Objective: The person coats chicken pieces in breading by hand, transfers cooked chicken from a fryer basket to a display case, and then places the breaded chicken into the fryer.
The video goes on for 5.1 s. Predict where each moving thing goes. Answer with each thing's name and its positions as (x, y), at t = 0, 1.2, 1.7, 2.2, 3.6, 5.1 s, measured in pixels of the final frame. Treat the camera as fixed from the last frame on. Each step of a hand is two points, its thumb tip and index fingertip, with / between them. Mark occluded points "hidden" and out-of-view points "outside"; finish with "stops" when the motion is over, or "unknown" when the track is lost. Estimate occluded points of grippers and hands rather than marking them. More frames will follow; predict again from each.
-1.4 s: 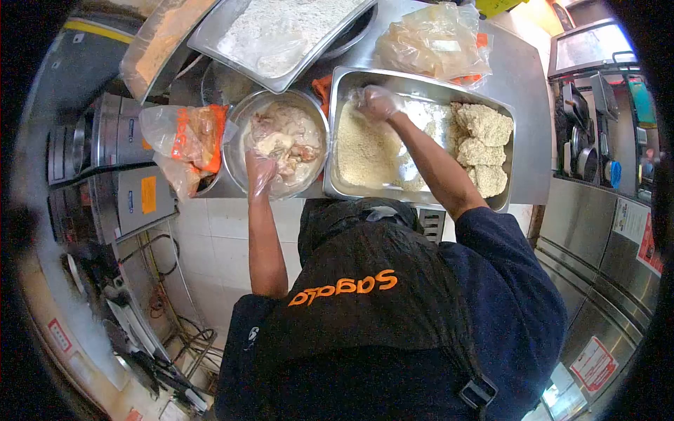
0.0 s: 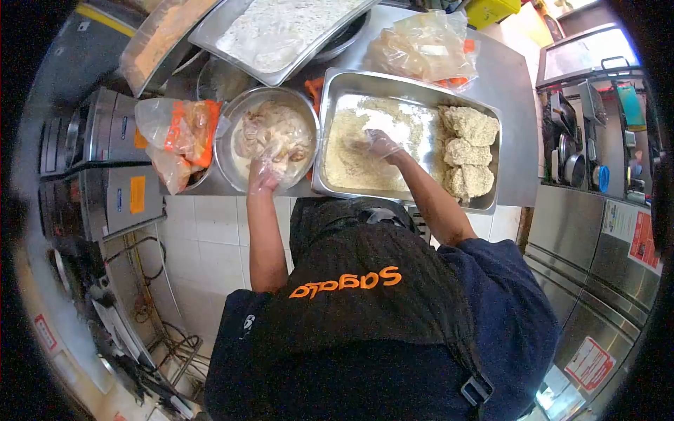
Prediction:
raw battered chicken piece: (274, 154) (265, 151) (265, 148) (262, 150) (249, 131) (363, 129)
left hand: (275, 142)/(278, 134) (265, 153)/(259, 144) (259, 155)/(255, 145) (257, 154)/(252, 144) (252, 135)/(255, 123) (258, 170)/(258, 167)
right hand: (355, 144)/(359, 139) (350, 138)/(351, 132) (367, 107)/(367, 109) (379, 127)/(385, 125) (337, 143)/(335, 124) (384, 167)/(390, 172)

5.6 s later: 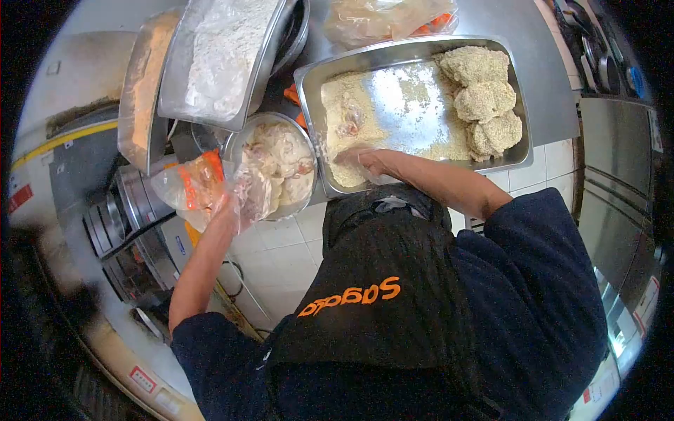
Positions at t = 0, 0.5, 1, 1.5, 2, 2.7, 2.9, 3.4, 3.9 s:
left hand: (248, 178)/(258, 178) (251, 172)/(247, 171) (234, 191)/(231, 180) (249, 229)/(251, 219) (285, 250)/(284, 244) (332, 261)/(334, 259) (335, 259)/(336, 257) (317, 244)/(320, 242) (323, 244)/(326, 240)
right hand: (338, 160)/(339, 165) (392, 119)/(397, 118) (424, 126)/(433, 123) (416, 156)/(408, 152) (336, 153)/(335, 157) (333, 130)/(338, 118) (326, 129)/(331, 115) (323, 122)/(329, 104) (334, 116)/(346, 88)

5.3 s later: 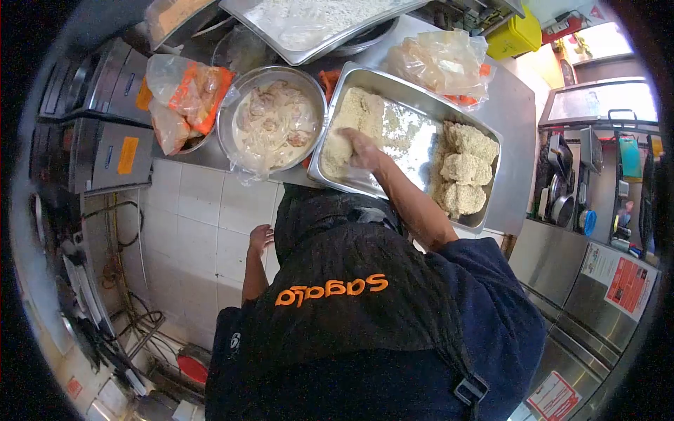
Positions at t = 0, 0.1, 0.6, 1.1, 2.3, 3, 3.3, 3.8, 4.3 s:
raw battered chicken piece: (361, 108) (361, 108) hidden hidden hidden (386, 133) (385, 130) (392, 132) (384, 130)
left hand: (267, 226)/(270, 226) (268, 227)/(271, 227) (268, 225)/(270, 224) (269, 228)/(271, 227) (263, 215)/(265, 216) (265, 209)/(270, 208) (266, 217)/(269, 218) (268, 217)/(272, 217) (271, 219)/(274, 219)
right hand: (343, 131)/(334, 135) (355, 118)/(346, 123) (334, 148)/(341, 141) (358, 138)/(367, 134) (351, 132)/(356, 119) (356, 150)/(358, 128) (363, 141)/(368, 124) (391, 146)/(396, 127) (389, 172)/(397, 164)

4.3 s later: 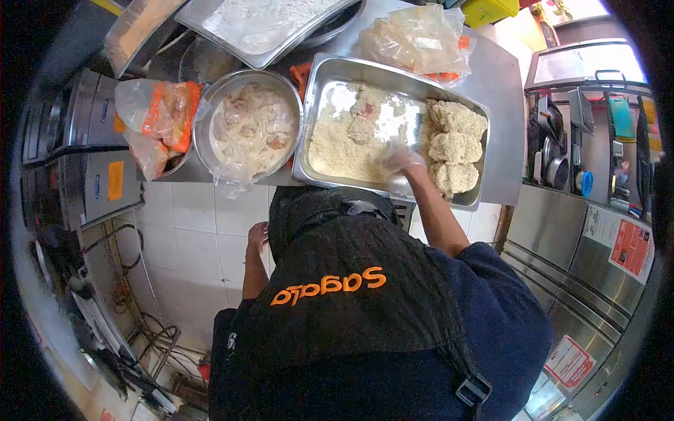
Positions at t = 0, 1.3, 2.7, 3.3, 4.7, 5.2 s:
left hand: (264, 223)/(267, 222) (260, 216)/(264, 214) (381, 218)/(385, 210) (360, 109)/(359, 104) (122, 277)/(128, 269) (60, 245)/(58, 241)
right hand: (375, 159)/(382, 150) (368, 96)/(373, 96) (448, 125)/(444, 120) (351, 118)/(348, 109) (69, 226)/(65, 243) (39, 216)/(37, 227)

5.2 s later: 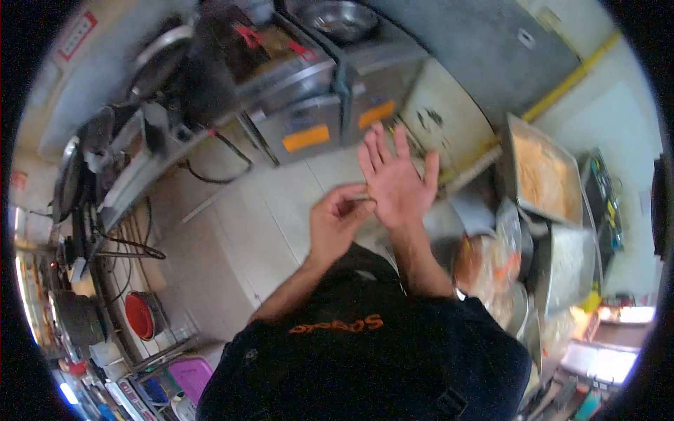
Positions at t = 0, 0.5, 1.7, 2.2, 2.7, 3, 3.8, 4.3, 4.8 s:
red-handled fryer basket of fried chicken: (278, 42) (278, 42) (268, 24) (269, 25) (272, 32) (271, 32) (261, 6) (266, 12) (265, 13)
left hand: (370, 206)/(365, 190) (335, 78)/(334, 70) (261, 165)/(265, 169) (255, 147)/(260, 149) (260, 149)/(264, 151) (259, 149)/(263, 152) (256, 144)/(262, 147) (264, 143)/(270, 149) (290, 136)/(293, 139)
right hand: (437, 154)/(400, 129) (374, 39)/(360, 23) (292, 50)/(294, 50) (289, 42)/(293, 42) (289, 47)/(291, 50) (286, 53)/(288, 50) (276, 6)/(277, 8) (298, 17)/(296, 25) (314, 60)/(306, 62)

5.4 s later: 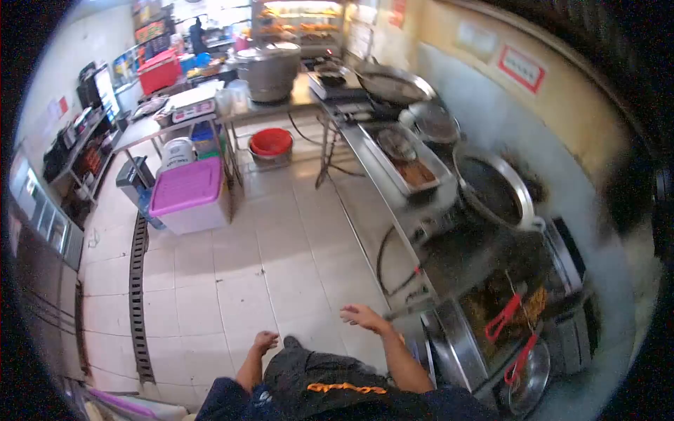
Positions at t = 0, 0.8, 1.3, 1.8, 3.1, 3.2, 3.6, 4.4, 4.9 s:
left hand: (276, 334)/(275, 335) (170, 287)/(172, 292) (141, 302)/(141, 304) (104, 271)/(106, 273) (94, 165)/(95, 167) (101, 157)/(102, 159) (116, 141)/(116, 142) (173, 99)/(172, 99) (204, 69)/(202, 71)
right hand: (343, 314)/(341, 312) (255, 270)/(259, 273) (133, 219)/(134, 222) (147, 231)/(148, 233) (121, 170)/(122, 171) (125, 170)/(125, 171) (133, 128)/(133, 130) (171, 93)/(171, 95) (207, 71)/(207, 72)

